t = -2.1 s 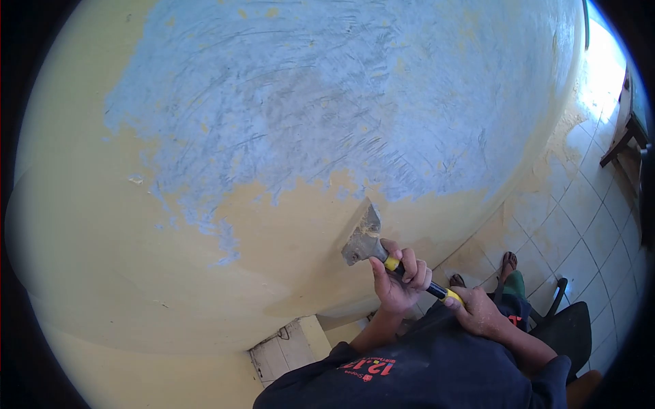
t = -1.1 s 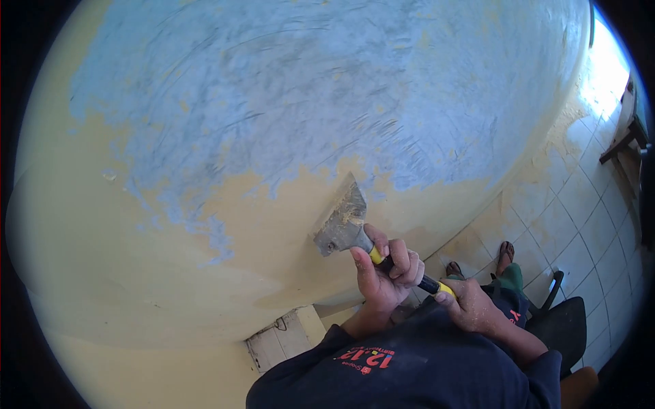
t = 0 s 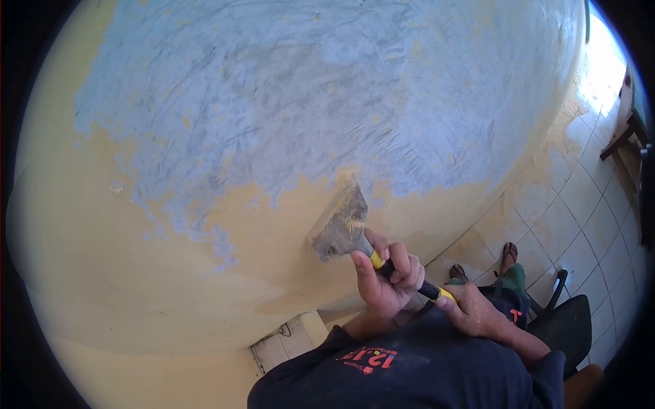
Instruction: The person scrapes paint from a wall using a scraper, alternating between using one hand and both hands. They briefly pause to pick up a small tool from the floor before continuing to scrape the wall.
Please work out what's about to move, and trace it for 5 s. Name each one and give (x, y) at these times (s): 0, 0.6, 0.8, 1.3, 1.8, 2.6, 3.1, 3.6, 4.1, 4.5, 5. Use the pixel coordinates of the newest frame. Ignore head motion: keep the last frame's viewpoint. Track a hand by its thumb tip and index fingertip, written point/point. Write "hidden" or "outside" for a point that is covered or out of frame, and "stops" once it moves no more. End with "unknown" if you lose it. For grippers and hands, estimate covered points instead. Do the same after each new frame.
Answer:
paint scraper with black and yellow handle: (377, 260) (392, 261) (387, 262) (380, 259) (387, 259) (401, 256) (390, 263) (362, 267) (403, 254) (419, 258) (354, 268)
right hand: (439, 301)/(447, 307) (446, 301)/(452, 306) (442, 305)/(450, 311) (439, 304)/(449, 312) (441, 302)/(453, 312) (456, 297)/(468, 306) (450, 297)/(461, 303) (441, 297)/(451, 297) (456, 283)/(463, 286) (464, 286)/(470, 287) (442, 290)/(452, 283)

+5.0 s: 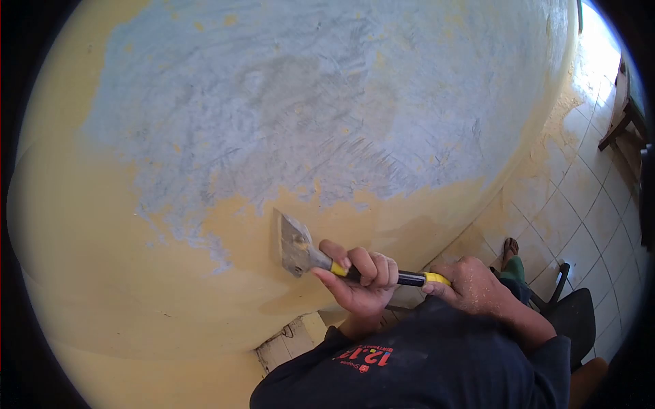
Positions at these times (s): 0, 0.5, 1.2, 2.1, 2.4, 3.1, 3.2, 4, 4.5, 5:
paint scraper with black and yellow handle: (341, 268) (367, 252) (367, 260) (357, 265) (354, 264) (363, 265) stops
left hand: (313, 268)/(350, 265) (334, 250)/(370, 250) (329, 255)/(365, 258) (325, 265)/(360, 268) (323, 261)/(358, 263) (331, 263)/(366, 265) stops
right hand: (428, 288)/(441, 281) (432, 284)/(447, 286) (431, 297)/(451, 303) (424, 303)/(444, 310) (423, 301)/(442, 309) (430, 304)/(447, 315) (429, 303)/(447, 313) (432, 301)/(453, 314) stops

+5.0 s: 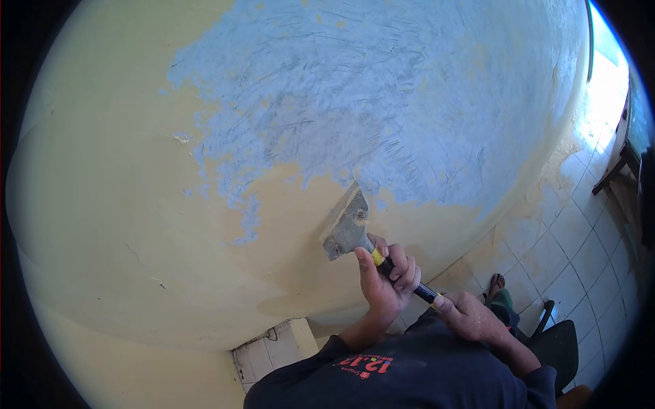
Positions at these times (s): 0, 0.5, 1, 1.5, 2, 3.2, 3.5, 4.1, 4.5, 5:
paint scraper with black and yellow handle: (378, 257) (379, 254) (381, 254) (380, 254) (385, 252) (468, 248) (503, 183) (436, 252) (411, 291) (411, 302)
left hand: (353, 246)/(384, 250) (355, 240)/(387, 246) (357, 243)/(389, 247) (354, 242)/(388, 246) (360, 238)/(392, 242) (459, 263)/(469, 256) (433, 316)/(430, 319) (422, 333)/(423, 331) (414, 332)/(409, 322) (415, 334)/(413, 326)
right hand: (437, 296)/(450, 315) (438, 293)/(455, 312) (440, 294)/(457, 317) (440, 289)/(459, 310) (444, 286)/(463, 306) (495, 285)/(504, 286) (522, 239)/(514, 255) (458, 303)/(454, 320) (438, 339)/(433, 342) (447, 346)/(443, 335)

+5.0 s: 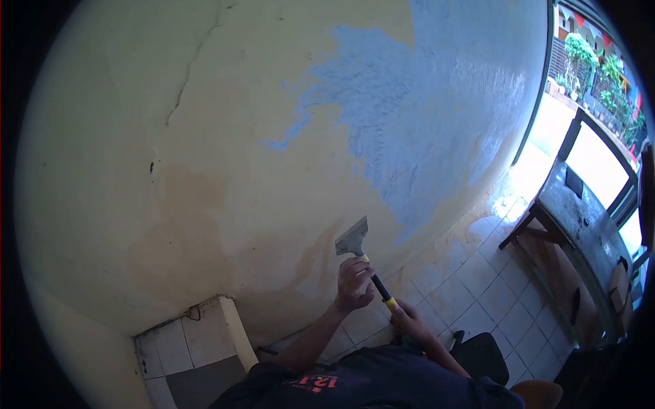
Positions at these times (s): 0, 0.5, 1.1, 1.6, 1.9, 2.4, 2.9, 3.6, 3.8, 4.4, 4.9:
paint scraper with black and yellow handle: (364, 260) (370, 231) (363, 228) (362, 223) (347, 210) (362, 225) (345, 212) (360, 211) (355, 217) (356, 219) (360, 228)
left hand: (373, 281)/(373, 271) (401, 242)/(392, 243) (397, 225)/(386, 232) (399, 220)/(387, 226) (392, 208)/(380, 216) (397, 222)/(385, 229) (390, 210)/(378, 216) (395, 210)/(384, 217) (398, 215)/(385, 223) (392, 218)/(381, 224) (397, 225)/(386, 232)
right hand: (395, 306)/(386, 303) (410, 263)/(403, 266) (401, 259)/(395, 260) (401, 253)/(394, 255) (398, 241)/(390, 240) (398, 257)/(393, 256) (393, 245)/(386, 243) (397, 246)/(390, 247) (399, 250)/(392, 248) (392, 252)/(386, 253) (400, 258)/(394, 257)

